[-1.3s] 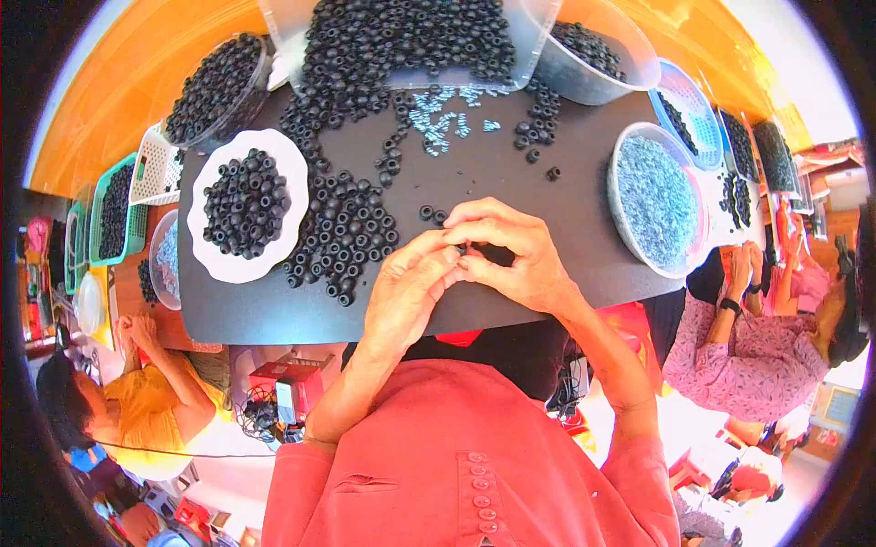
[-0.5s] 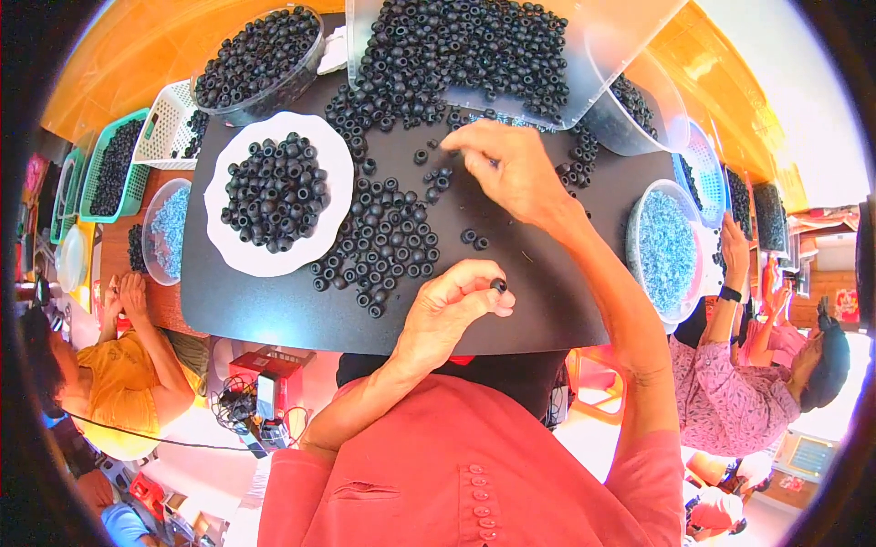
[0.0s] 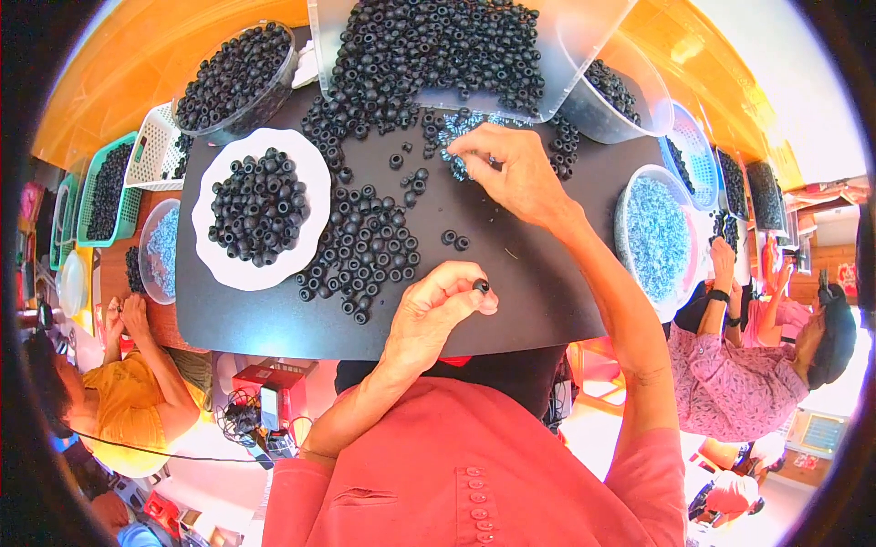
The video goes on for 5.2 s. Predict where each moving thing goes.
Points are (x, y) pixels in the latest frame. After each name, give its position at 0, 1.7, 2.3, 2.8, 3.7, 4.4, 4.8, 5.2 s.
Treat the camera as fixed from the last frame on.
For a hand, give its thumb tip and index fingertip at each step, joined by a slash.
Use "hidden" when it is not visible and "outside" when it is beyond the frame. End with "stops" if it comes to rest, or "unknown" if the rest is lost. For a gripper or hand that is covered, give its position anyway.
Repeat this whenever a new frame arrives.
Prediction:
black round plastic bead: (482, 286) (467, 272) (479, 281) (475, 277) (468, 270) (472, 276) stops
left hand: (476, 295)/(483, 283) (457, 274)/(470, 267) (473, 289)/(483, 279) (469, 284)/(478, 279) (461, 280)/(473, 267) (466, 283)/(472, 271) stops
right hand: (471, 159)/(458, 151) (480, 272)/(477, 262) (417, 152)/(405, 141) (427, 148)/(418, 134) (486, 254)/(476, 250) (489, 277)/(480, 262) (492, 285)/(490, 270) (497, 277)/(498, 268)

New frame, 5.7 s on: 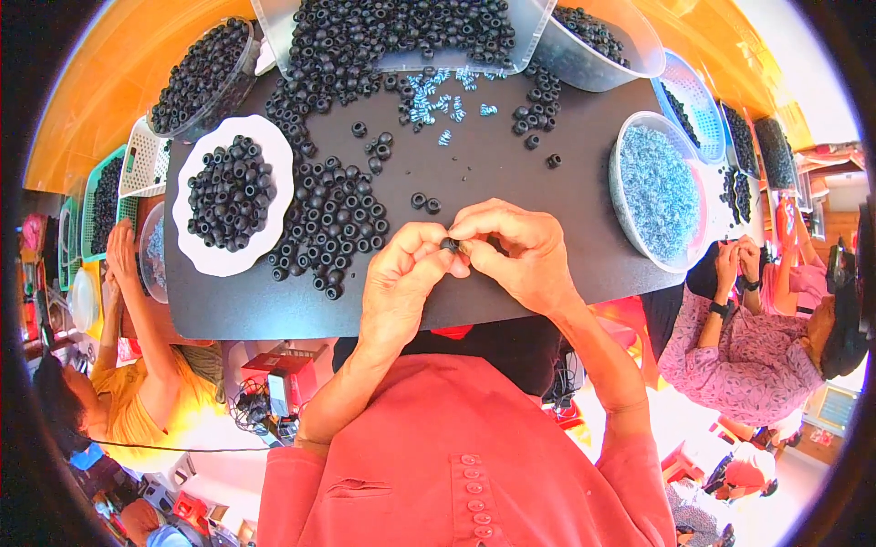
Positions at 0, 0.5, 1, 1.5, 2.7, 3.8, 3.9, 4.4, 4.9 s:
black round plastic bead: (449, 245) (458, 240) (457, 240) (508, 191) hidden hidden hidden hidden hidden
black round plastic bead: hidden hidden hidden hidden (441, 215) (461, 240) (460, 240) (465, 241) (454, 236)
left hand: (443, 251)/(451, 239) (443, 246)/(462, 233) (448, 243)/(462, 229) (444, 238)/(465, 226) (426, 230)/(449, 211) (457, 249)/(463, 235) (457, 249)/(463, 235) (460, 251)/(467, 237) (450, 244)/(459, 233)
right hand: (466, 246)/(458, 232) (462, 257)/(455, 224) (460, 250)/(456, 223) (508, 192)/(504, 171) (448, 226)/(437, 203) (473, 196)/(469, 186) (469, 169)/(463, 158) (470, 149)/(462, 133) (493, 181)/(491, 169)

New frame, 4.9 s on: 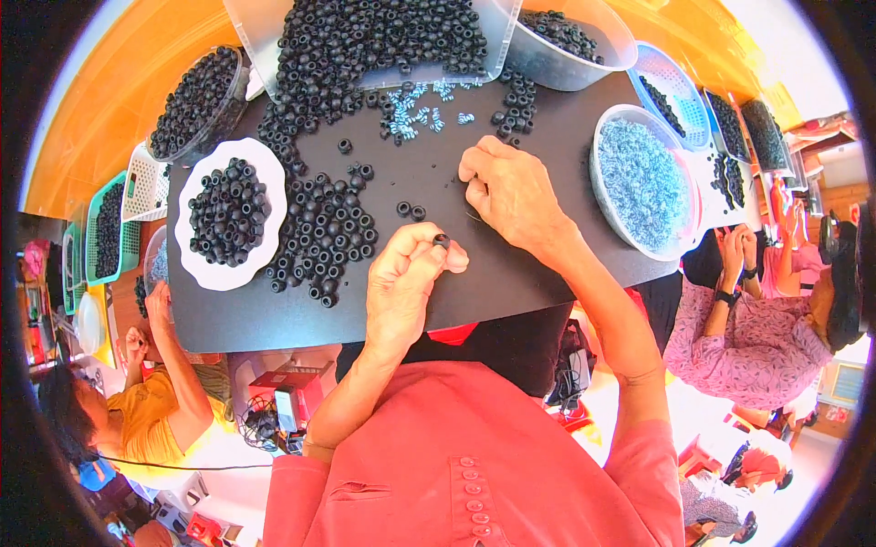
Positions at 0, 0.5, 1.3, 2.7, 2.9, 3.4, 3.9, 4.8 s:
right hand: (477, 186)/(473, 175) (463, 236)/(451, 231) (459, 233)/(451, 222) (487, 198)/(488, 187) (495, 215)/(489, 200) (491, 221)/(487, 206) (507, 222)/(506, 216) (502, 211)/(496, 200)

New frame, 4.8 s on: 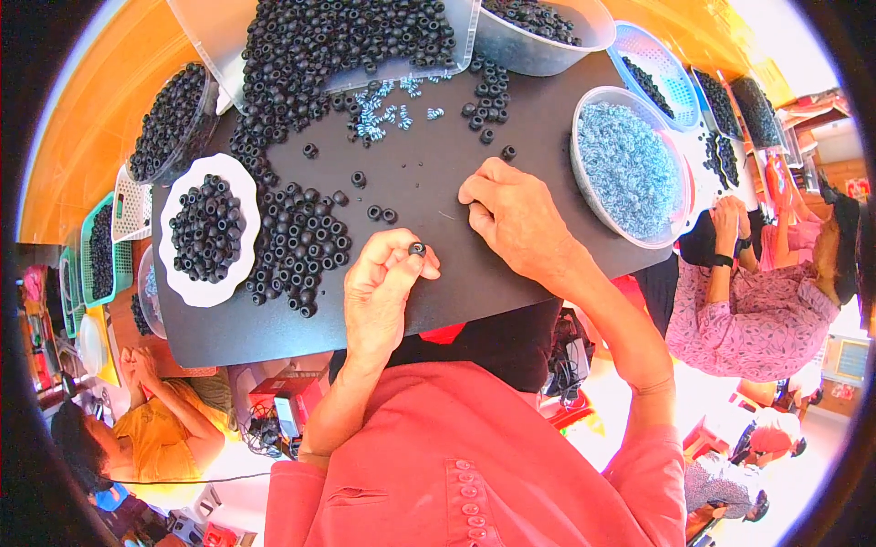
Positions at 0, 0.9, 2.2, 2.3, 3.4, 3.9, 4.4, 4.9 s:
left hand: (418, 257)/(419, 246) (419, 256)/(421, 239) (421, 257)/(423, 240) (421, 257)/(423, 240) (419, 252)/(429, 240) (437, 259)/(445, 254) (440, 265)/(446, 261) (430, 266)/(441, 260)
right hand: (479, 206)/(471, 195) (430, 240)/(425, 232) (434, 248)/(426, 232) (434, 249)/(426, 230) (430, 263)/(423, 227) (522, 32)/(527, 20) (420, 129)/(404, 125) (479, 187)/(470, 168)

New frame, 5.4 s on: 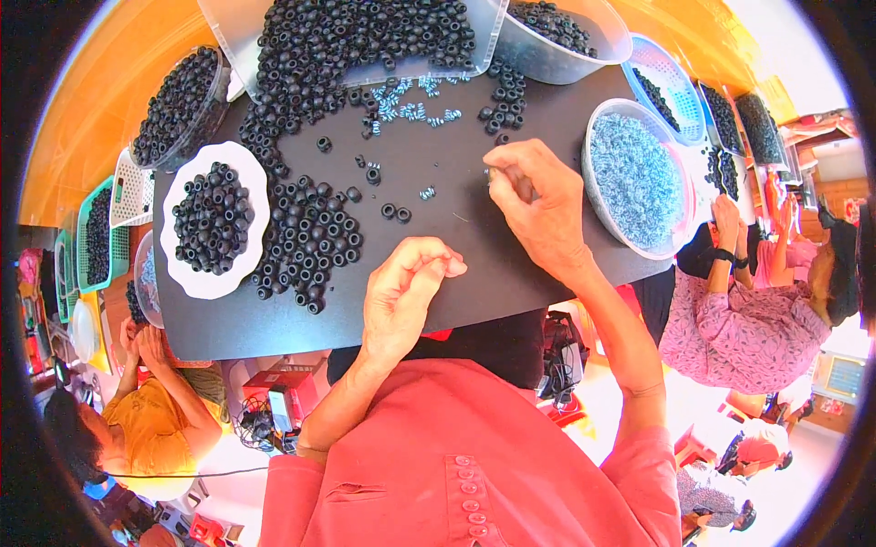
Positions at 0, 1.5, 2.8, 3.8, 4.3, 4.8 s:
black round plastic bead: (389, 211) (436, 229) (436, 240) (433, 251) stops
left hand: (439, 263)/(450, 260) (424, 237)/(436, 223) (421, 248)/(438, 231) (419, 259)/(434, 239) (417, 251)/(433, 243) (424, 253)/(435, 243)
right hand: (497, 181)/(497, 161) (447, 241)/(433, 216) (445, 244)/(446, 233) (368, 155)/(366, 143) (431, 233)/(426, 231) (451, 240)/(441, 236)

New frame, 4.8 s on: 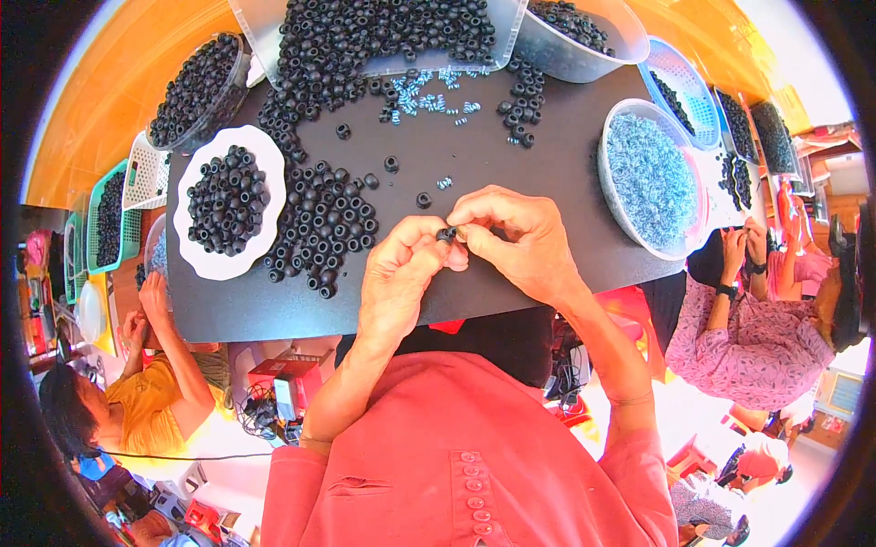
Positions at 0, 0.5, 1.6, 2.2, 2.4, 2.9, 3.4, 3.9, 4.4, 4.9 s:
black round plastic bead: (446, 235) (447, 235) (447, 231) (446, 233) (451, 237) (451, 236) (448, 232) (448, 230) (602, 23) hidden
left hand: (440, 242)/(450, 233) (446, 243)/(452, 232) (438, 240)/(451, 219) (435, 240)/(449, 220) (446, 244)/(459, 233) (448, 244)/(458, 231) (436, 241)/(455, 228) (430, 239)/(449, 226) (422, 232)/(447, 222) (429, 234)/(450, 227)
right hand: (467, 230)/(457, 225) (463, 236)/(459, 226) (462, 241)/(450, 216) (455, 240)/(450, 217) (464, 236)/(459, 221) (461, 241)/(456, 223) (451, 246)/(447, 216) (449, 244)/(446, 214) (594, 31)/(604, 19) (537, 151)/(536, 136)

